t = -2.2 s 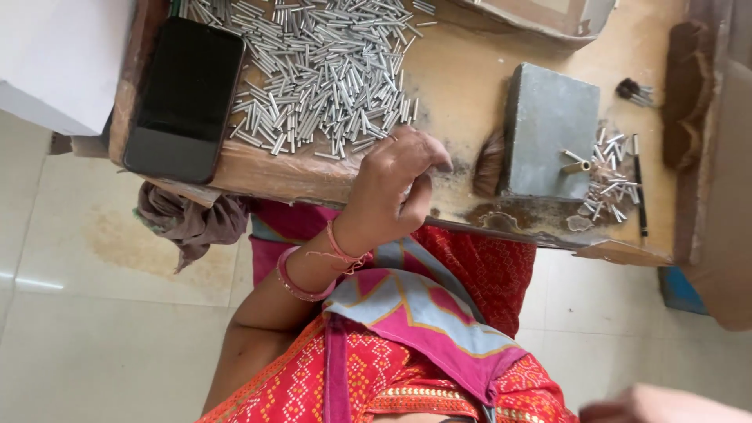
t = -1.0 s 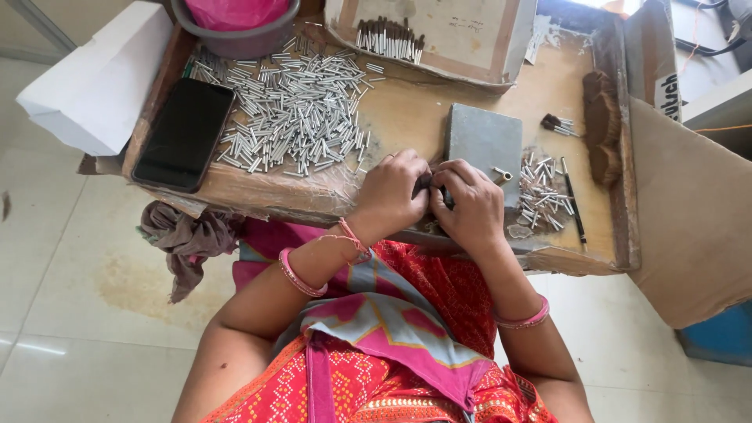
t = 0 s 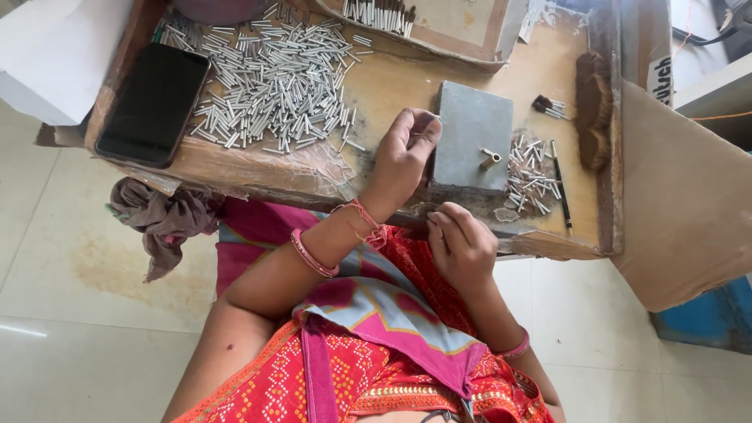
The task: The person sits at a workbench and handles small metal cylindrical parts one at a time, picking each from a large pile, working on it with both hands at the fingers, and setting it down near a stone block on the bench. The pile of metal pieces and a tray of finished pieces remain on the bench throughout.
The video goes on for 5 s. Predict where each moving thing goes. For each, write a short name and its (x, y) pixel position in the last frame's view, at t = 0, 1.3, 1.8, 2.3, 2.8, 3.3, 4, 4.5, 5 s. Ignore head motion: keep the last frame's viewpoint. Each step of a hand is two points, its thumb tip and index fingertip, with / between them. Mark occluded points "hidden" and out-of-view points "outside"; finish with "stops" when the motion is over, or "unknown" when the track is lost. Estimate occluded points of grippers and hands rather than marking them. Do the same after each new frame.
small silver metal tube: hidden hidden (422, 164) (437, 176) (452, 188) (469, 201) (466, 194) (463, 209) (461, 217)
small tuft of brown bristles: hidden (449, 207) (453, 211) (460, 209) (468, 208) (476, 206) (473, 200) (469, 214) (465, 220)
left hand: (440, 131)/(436, 127) (424, 194)/(429, 182) (398, 177)/(418, 159) (453, 209)/(463, 197) (461, 224)/(473, 205) (465, 206)/(457, 198) (464, 201)/(456, 194) (458, 212)/(449, 205) (455, 219)/(446, 212)
right hand: (432, 222)/(433, 216) (463, 211)/(464, 203) (458, 209)/(462, 205) (479, 204)/(470, 203) (481, 222)/(472, 207) (493, 208)/(491, 202) (484, 204)/(486, 196) (485, 215)/(483, 208) (481, 218)/(480, 212)

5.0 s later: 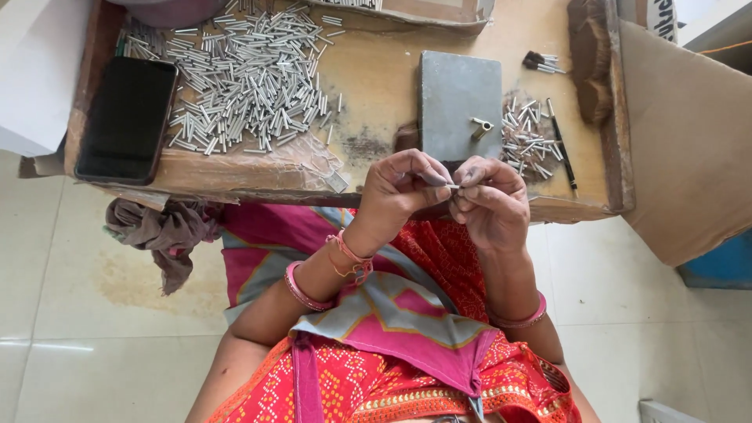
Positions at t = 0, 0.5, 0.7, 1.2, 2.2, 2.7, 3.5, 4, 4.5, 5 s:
small silver metal tube: (451, 187) (450, 194) (448, 190) (454, 202) (408, 169) (406, 174) (481, 129) hidden hidden hidden
small tuft of brown bristles: (457, 190) hidden hidden hidden (422, 172) (412, 175) hidden hidden hidden hidden
left hand: (445, 190)/(434, 183) (445, 196)/(434, 189) (447, 197)/(437, 191) (447, 203)/(441, 197) (407, 174)/(392, 173) (403, 173)/(391, 179) (428, 180)/(419, 131) (411, 97)/(419, 96) (396, 139)/(403, 123) (403, 140)/(401, 128)
right hand: (474, 185)/(472, 180) (469, 194)/(467, 189) (466, 198)/(466, 190) (462, 202)/(465, 188) (437, 178)/(436, 170) (410, 174)/(414, 166) (493, 131)/(496, 125) (422, 155)/(419, 150) (418, 142)/(416, 134) (436, 132)/(437, 129)

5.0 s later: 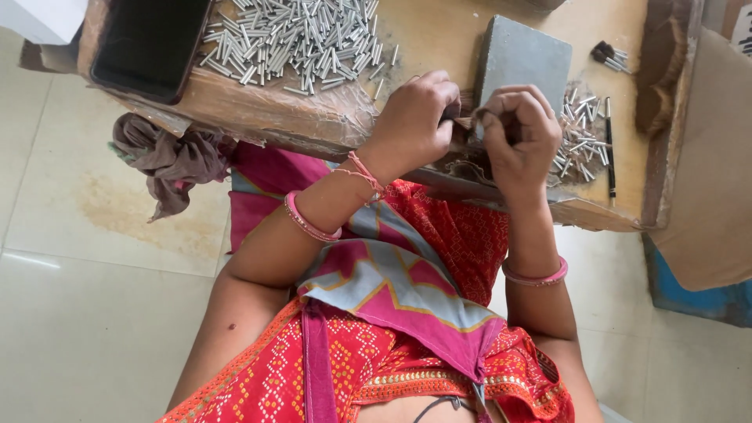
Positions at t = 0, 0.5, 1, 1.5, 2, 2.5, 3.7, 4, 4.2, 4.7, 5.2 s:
small silver metal tube: (395, 54) (395, 54) (395, 54) (395, 54) (395, 54) (456, 126) (499, 195) (497, 199) (492, 192) (498, 204) (509, 209)
small tuft of brown bristles: (465, 122) (438, 176) (471, 171) (489, 192) (470, 181) (474, 176) (495, 199) (494, 201) hidden hidden hidden
left hand: (445, 122)/(446, 108) (472, 96)/(469, 71) (452, 171)/(483, 154) (472, 183)/(473, 175) (422, 111)/(422, 94) (426, 133)/(444, 115) (480, 196)/(476, 191) (483, 200)/(474, 194) (480, 196)/(470, 190) (487, 204)/(480, 194) (493, 197)/(486, 206)
right hand: (484, 120)/(488, 117) (445, 188)/(447, 173) (478, 179)/(482, 172) (462, 210)/(469, 198) (484, 182)/(484, 176) (483, 177)/(486, 174) (514, 203)/(513, 197) (509, 206)/(508, 199) (501, 201)/(506, 196) (503, 204)/(510, 193) (498, 206)/(514, 189)

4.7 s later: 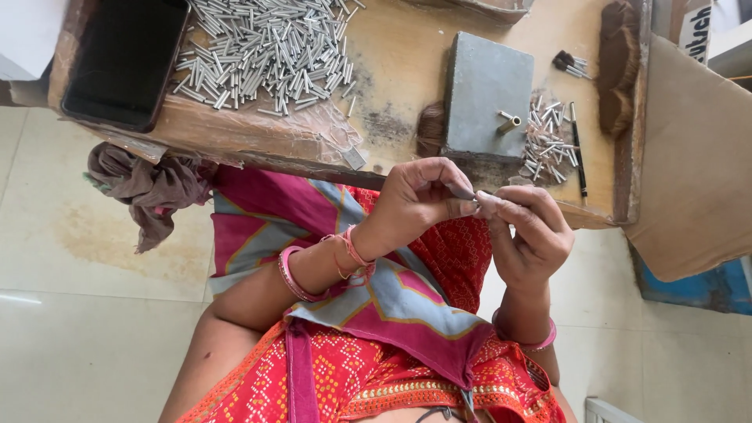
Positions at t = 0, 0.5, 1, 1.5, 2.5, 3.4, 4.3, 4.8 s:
small silver metal tube: (476, 202) (487, 206) (484, 200) (484, 207) (486, 218) (498, 242) (513, 201) (532, 171)
left hand: (469, 205)/(462, 195) (473, 197)/(468, 207) (476, 199)/(464, 199) (478, 202)/(460, 202) (482, 210)/(460, 205) (474, 243)/(455, 230) (441, 159)/(433, 166) (435, 158)/(437, 113)
right hand: (484, 204)/(490, 193) (479, 206)/(493, 188) (488, 203)/(499, 189) (486, 207)/(497, 196) (482, 213)/(501, 211) (479, 240)/(489, 230) (497, 191)/(494, 187) (463, 193)/(459, 187)

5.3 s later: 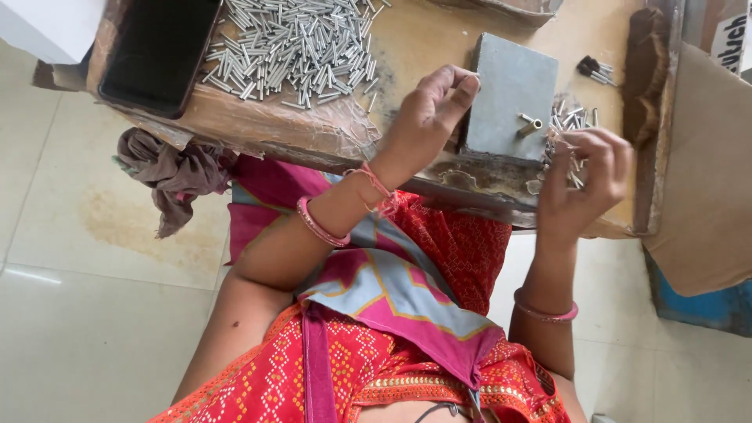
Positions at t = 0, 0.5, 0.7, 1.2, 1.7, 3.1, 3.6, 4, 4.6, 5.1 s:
small tuft of brown bristles: hidden hidden hidden (463, 165) (450, 181) (478, 182) (470, 175) (477, 182) (489, 193) (490, 198)
left hand: (476, 93)/(472, 93) (439, 129)/(445, 115) (435, 138)/(443, 120) (450, 136)/(453, 120) (432, 136)/(455, 89) (374, 98)/(368, 86) (452, 165)/(472, 156) (478, 195)/(495, 178) (477, 194)/(475, 190) (479, 196)/(468, 191)
right hand: (559, 141)/(558, 137) (450, 141)/(450, 129) (452, 138)/(454, 131) (475, 172)/(476, 166) (454, 187)/(458, 181) (483, 183)/(488, 182) (486, 174)/(486, 175) (499, 181)/(492, 179) (511, 201)/(510, 194) (500, 198)/(501, 192)

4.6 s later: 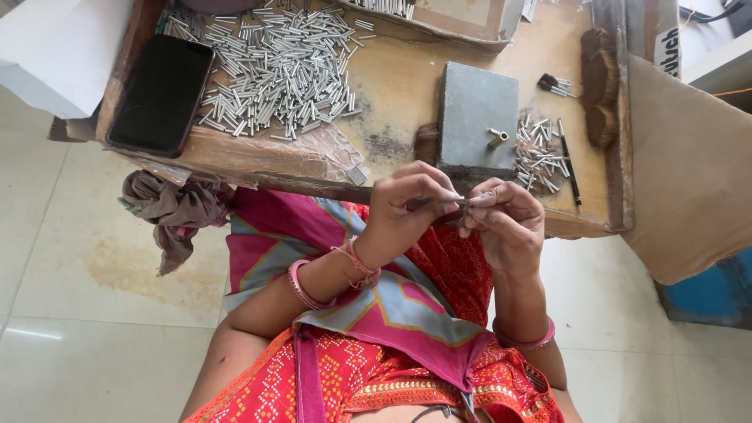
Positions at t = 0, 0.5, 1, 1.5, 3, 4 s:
small silver metal tube: (454, 200) (461, 204) (463, 205) (472, 214) (486, 176) hidden
left hand: (451, 204)/(448, 200) (456, 207)/(444, 203) (455, 208)/(448, 202) (464, 212)/(457, 212) (436, 118)/(436, 104) (423, 128)/(426, 117)
right hand: (485, 209)/(482, 202) (475, 207)/(474, 201) (474, 214)/(482, 193) (475, 215)/(484, 207) (490, 179)/(489, 177) (436, 136)/(435, 131)

